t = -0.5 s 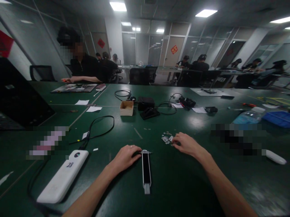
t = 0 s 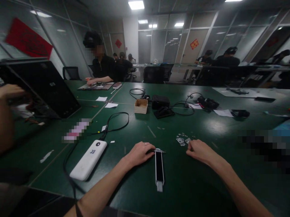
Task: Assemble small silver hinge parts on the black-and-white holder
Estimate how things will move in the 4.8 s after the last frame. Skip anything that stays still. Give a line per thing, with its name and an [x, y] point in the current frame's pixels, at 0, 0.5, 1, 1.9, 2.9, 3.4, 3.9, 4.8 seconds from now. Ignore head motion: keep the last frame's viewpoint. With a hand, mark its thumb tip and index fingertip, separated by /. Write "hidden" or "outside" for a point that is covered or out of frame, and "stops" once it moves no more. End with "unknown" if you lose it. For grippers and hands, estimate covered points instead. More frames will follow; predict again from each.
left hand: [153, 153]/[155, 150] [154, 154]/[156, 150] [154, 153]/[156, 151] [154, 153]/[155, 150] [153, 155]/[155, 150] [94, 123]/[86, 122] [104, 121]/[99, 118] [155, 148]/[156, 148]
right hand: [189, 150]/[190, 153] [188, 152]/[191, 156] [168, 152]/[164, 151] [166, 153]/[163, 153] [164, 154]/[162, 153] [164, 154]/[161, 154] [164, 154]/[161, 154] [190, 144]/[188, 137]

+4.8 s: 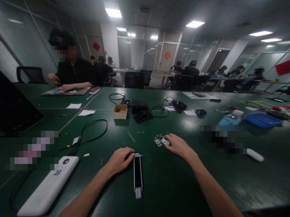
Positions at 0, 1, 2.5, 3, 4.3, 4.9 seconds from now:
silver hinge plate with holes: [165, 142] hidden [174, 139] stops
left hand: [134, 154]/[136, 154] [134, 154]/[136, 154] [131, 158]/[133, 157] [131, 159]/[133, 157] [133, 159]/[134, 154] [139, 160]/[138, 157]
right hand: [166, 145]/[164, 139] [168, 143]/[166, 143] [144, 158]/[144, 158] [143, 159]/[143, 156] [149, 160]/[148, 160] [141, 162]/[136, 160]

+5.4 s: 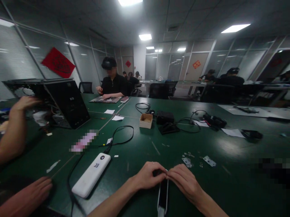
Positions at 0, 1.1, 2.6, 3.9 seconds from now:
left hand: [165, 175]/[167, 174] [158, 167]/[160, 167] [160, 170]/[161, 169] [158, 170]/[159, 169]
right hand: [170, 176]/[166, 175] [174, 177]/[174, 177] [176, 170]/[176, 170] [173, 173]/[171, 173]

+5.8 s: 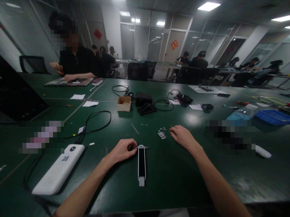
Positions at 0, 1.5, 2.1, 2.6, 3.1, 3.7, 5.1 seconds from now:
left hand: [136, 149]/[137, 148] [136, 143]/[138, 142] [143, 154]/[145, 152] [134, 149]/[137, 148] stops
right hand: [171, 133]/[168, 133] [147, 149]/[144, 150] [146, 151]/[145, 151] [151, 146]/[150, 145] [150, 150]/[148, 151] stops

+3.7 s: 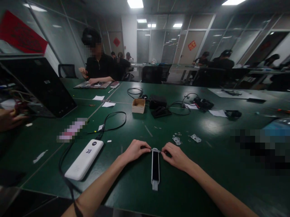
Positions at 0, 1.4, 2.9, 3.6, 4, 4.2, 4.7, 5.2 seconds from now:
right hand: [163, 153]/[162, 154] [163, 153]/[162, 154] [181, 135]/[181, 135] [183, 135]/[183, 137] [166, 150]/[164, 152] [166, 154]/[164, 154] [165, 151]/[163, 150] [164, 152]/[161, 151]

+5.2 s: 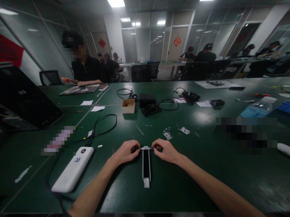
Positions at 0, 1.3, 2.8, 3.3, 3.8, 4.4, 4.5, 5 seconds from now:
right hand: [155, 149]/[153, 149] [153, 151]/[152, 150] [180, 129]/[178, 129] [171, 130]/[170, 129] [172, 128]/[172, 131] [155, 148]/[154, 150] [155, 149]/[154, 151] [155, 151]/[154, 152]

